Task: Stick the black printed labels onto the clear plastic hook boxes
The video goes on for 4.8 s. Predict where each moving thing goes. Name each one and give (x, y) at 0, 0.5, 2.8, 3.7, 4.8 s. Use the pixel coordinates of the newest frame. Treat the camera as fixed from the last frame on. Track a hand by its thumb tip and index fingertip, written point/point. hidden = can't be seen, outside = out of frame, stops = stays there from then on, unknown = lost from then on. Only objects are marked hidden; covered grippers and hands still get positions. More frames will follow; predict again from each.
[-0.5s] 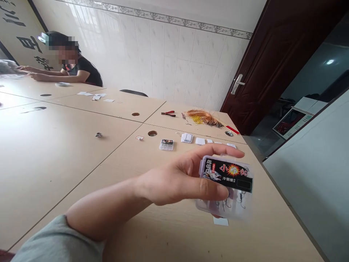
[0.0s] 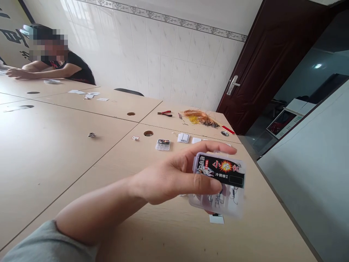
clear hook box with black label: (217, 185) (223, 181) (159, 141) (170, 144) (170, 144)
black label on white backing sheet: (209, 182) (209, 182) (209, 182) (210, 183) (217, 184)
left hand: (224, 187)/(234, 154) (225, 182)/(235, 153) (164, 139)/(164, 135) (191, 194)/(197, 164) (187, 198)/(195, 168)

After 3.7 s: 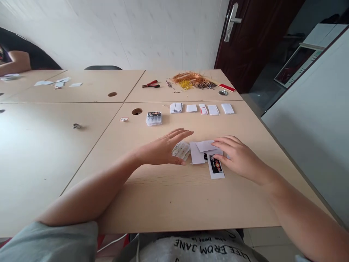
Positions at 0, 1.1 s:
black label on white backing sheet: (208, 146) (216, 146)

